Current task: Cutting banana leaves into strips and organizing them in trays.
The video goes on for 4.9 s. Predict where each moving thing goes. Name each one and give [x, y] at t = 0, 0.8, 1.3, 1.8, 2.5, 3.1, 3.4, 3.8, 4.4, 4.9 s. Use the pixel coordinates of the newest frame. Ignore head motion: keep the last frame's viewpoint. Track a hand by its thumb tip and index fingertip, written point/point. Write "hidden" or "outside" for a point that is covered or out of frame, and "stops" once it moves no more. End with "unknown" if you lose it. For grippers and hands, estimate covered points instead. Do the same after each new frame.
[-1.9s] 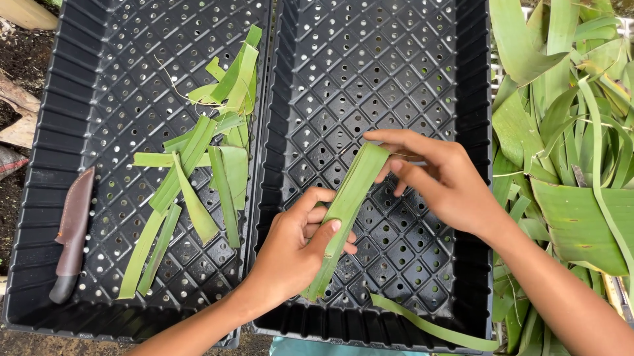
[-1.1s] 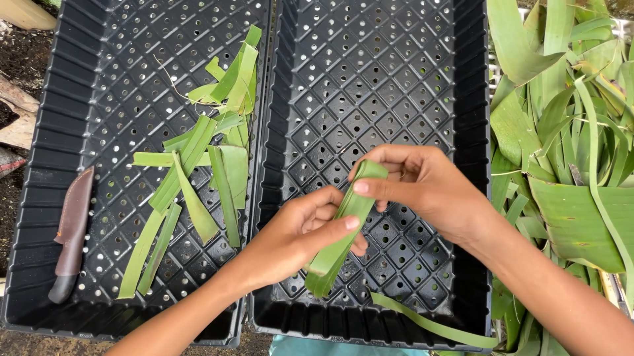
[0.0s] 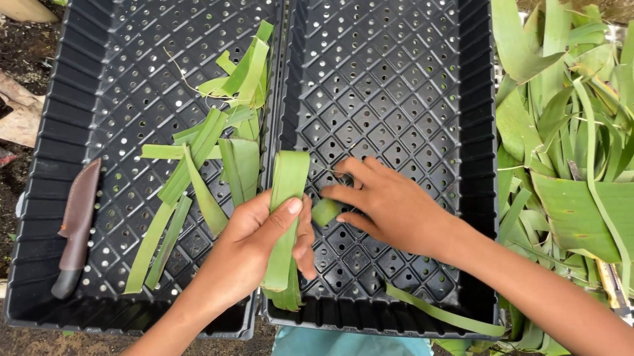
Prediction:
folded bundle of banana leaf strips: [285, 227] [304, 230] [324, 226] [335, 222] [375, 209] [414, 206] [492, 206] [542, 222] [575, 205] [547, 190]
yellow-handled knife: [610, 282] [610, 282] [610, 282] [610, 282] [610, 282] [610, 282] [610, 282] [610, 282] [621, 265] [592, 232]
left hand: [298, 203]/[308, 230] [320, 217]/[324, 238] [340, 196]/[354, 211] [354, 190]/[363, 206] [393, 184]/[396, 204] [438, 186]/[435, 204] [518, 188]/[511, 209] [569, 207]/[563, 229] [597, 198]/[589, 215] [572, 178]/[558, 201]
right hand: [340, 211]/[327, 193] [327, 184]/[311, 167] [346, 171]/[332, 153] [355, 165]/[343, 169] [397, 158]/[390, 155] [455, 150]/[443, 130] [601, 204]/[598, 196] [581, 263]/[612, 265] outside/[632, 256] [616, 280]/[621, 259]

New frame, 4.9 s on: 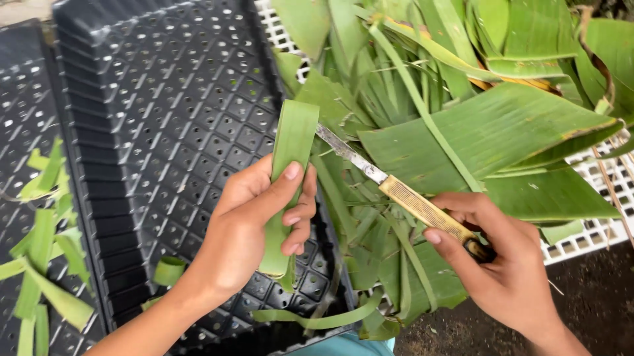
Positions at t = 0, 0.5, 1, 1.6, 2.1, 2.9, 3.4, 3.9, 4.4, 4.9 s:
folded bundle of banana leaf strips: [287, 190] [165, 253] [141, 273] [189, 272] [180, 237] [175, 235] [169, 240] [164, 239] [168, 242] [209, 216]
yellow-handled knife: [401, 193] [310, 211] [264, 223] [244, 212] [228, 172] [233, 166] [234, 164] [243, 151] [233, 140] [220, 115]
left hand: [300, 171]/[313, 193] [170, 222]/[190, 242] [148, 255]/[165, 263] [203, 245]/[212, 256] [188, 206]/[202, 217] [178, 198]/[193, 218] [168, 199]/[180, 220] [177, 206]/[178, 230] [184, 208]/[186, 232] [208, 229]/[231, 230]
right hand: [428, 235]/[431, 210] [340, 237]/[341, 220] [298, 232]/[295, 230] [260, 227]/[266, 213] [233, 179]/[250, 171] [240, 172]/[250, 161] [240, 168]/[255, 159] [252, 141]/[279, 150] [237, 153]/[251, 161] [224, 171]/[232, 169]

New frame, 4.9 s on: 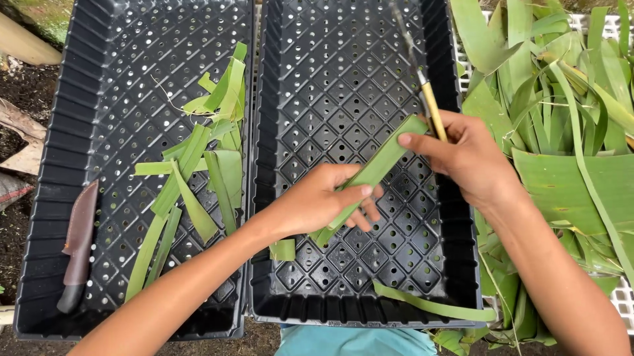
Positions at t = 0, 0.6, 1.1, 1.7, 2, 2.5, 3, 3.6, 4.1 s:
folded bundle of banana leaf strips: [369, 178] [352, 147] [350, 165] [334, 175] [341, 188] [336, 198] stops
yellow-handled knife: [427, 91] [428, 141] [398, 189] [418, 177] [413, 171] [408, 169] [406, 167] [402, 167] [400, 162]
left hand: [371, 189]/[381, 197] [323, 142]/[323, 130] [336, 132]/[331, 139] [342, 144]/[342, 129] [355, 160]/[360, 134] [354, 164]/[360, 148] [355, 165]/[357, 158] [348, 151]/[357, 155] [347, 149]/[356, 154]
right hand: [401, 142]/[406, 142] [417, 177]/[411, 175] [395, 229]/[381, 228] [431, 195]/[418, 201] [427, 179]/[429, 190] [424, 178]/[428, 184] [423, 176]/[425, 177] [417, 176]/[423, 176] [415, 169]/[426, 174]

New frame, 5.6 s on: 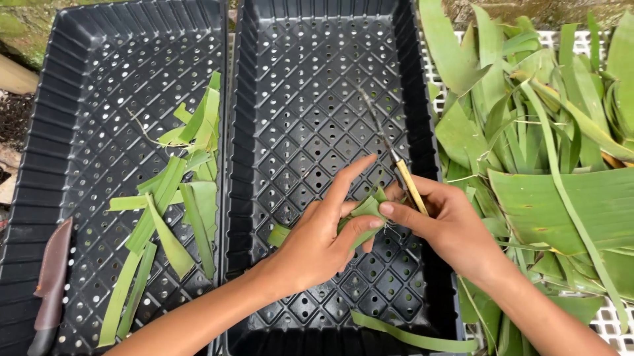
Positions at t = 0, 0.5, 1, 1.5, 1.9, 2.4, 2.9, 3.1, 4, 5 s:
folded bundle of banana leaf strips: [359, 222] [358, 227] [377, 227] [390, 215] [391, 223] [352, 220] [316, 217] [310, 213] [318, 213] [349, 230]
yellow-handled knife: [402, 170] [397, 192] [401, 192] [521, 161] [454, 215] [426, 213] [391, 203] [385, 203] [400, 215] [405, 170]
left hand: [375, 217]/[376, 156] [389, 199]/[377, 152] [395, 220]/[389, 157] [401, 208]/[407, 167] [409, 203]/[420, 183] [367, 198]/[377, 175] [326, 190]/[334, 181] [312, 189]/[319, 187] [324, 193]/[328, 197] [364, 217]/[371, 160]
right hand: [383, 208]/[383, 211] [381, 223]/[386, 196] [409, 205]/[407, 209] [518, 183]/[516, 181] [469, 231]/[457, 224] [442, 232]/[435, 217] [406, 222]/[401, 205] [398, 221]/[394, 204] [431, 237]/[415, 204] [374, 206]/[375, 216]

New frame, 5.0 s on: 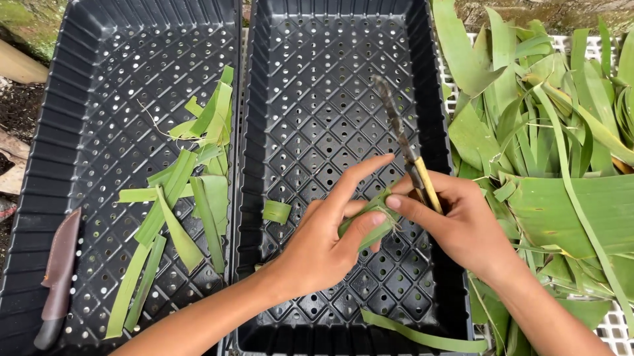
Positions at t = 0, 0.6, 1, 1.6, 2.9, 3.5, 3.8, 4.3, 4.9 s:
folded bundle of banana leaf strips: [365, 225] [342, 222] [345, 222] [345, 213] [199, 212] [163, 232] [158, 231] [158, 231] hidden
yellow-handled knife: [419, 168] [488, 137] [483, 163] [401, 165] [369, 183] stops
left hand: [383, 213]/[389, 156] [356, 209]/[368, 179] [364, 203]/[370, 184] [360, 190]/[363, 185] [176, 255]/[187, 258] [146, 265]/[147, 252] [184, 255]/[192, 256] [371, 225]/[398, 225] [574, 214]/[582, 183]
right hand: [388, 203]/[389, 213] [476, 170]/[474, 177] [492, 182]/[494, 179] [425, 167]/[428, 170] [198, 180]/[215, 178] [201, 198]/[203, 196] [212, 247]/[213, 243] [435, 254]/[427, 242] [601, 213]/[606, 199]

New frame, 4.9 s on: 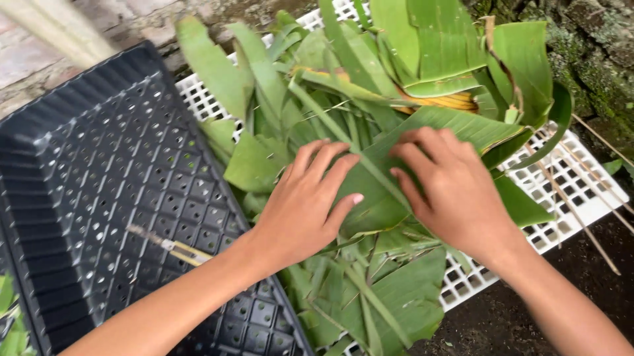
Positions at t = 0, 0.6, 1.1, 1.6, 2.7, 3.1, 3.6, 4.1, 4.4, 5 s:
bunch of wide banana leaf pieces: [431, 42] [431, 42] [426, 39] [417, 37] [272, 117] [276, 113] [307, 104] [318, 94] [297, 103] [282, 117]
broad ribbed banana leaf piece: [401, 168] [390, 196] [405, 229] stops
left hand: [360, 195]/[359, 160] [342, 201]/[338, 175] [388, 106]/[400, 97] [374, 88]/[382, 81] [260, 202]/[263, 181] [231, 189]/[208, 148] [253, 122]/[301, 143] [324, 168]/[315, 133] [273, 148]/[269, 121] [249, 153]/[256, 151]
right hand: [395, 174]/[395, 157] [430, 151]/[436, 126] [430, 112]/[432, 100] [397, 92]/[410, 95] [358, 137]/[341, 144] [379, 95]/[353, 96] [339, 195]/[322, 190] [314, 251]/[304, 253] [374, 135]/[373, 121] [403, 128]/[388, 96]

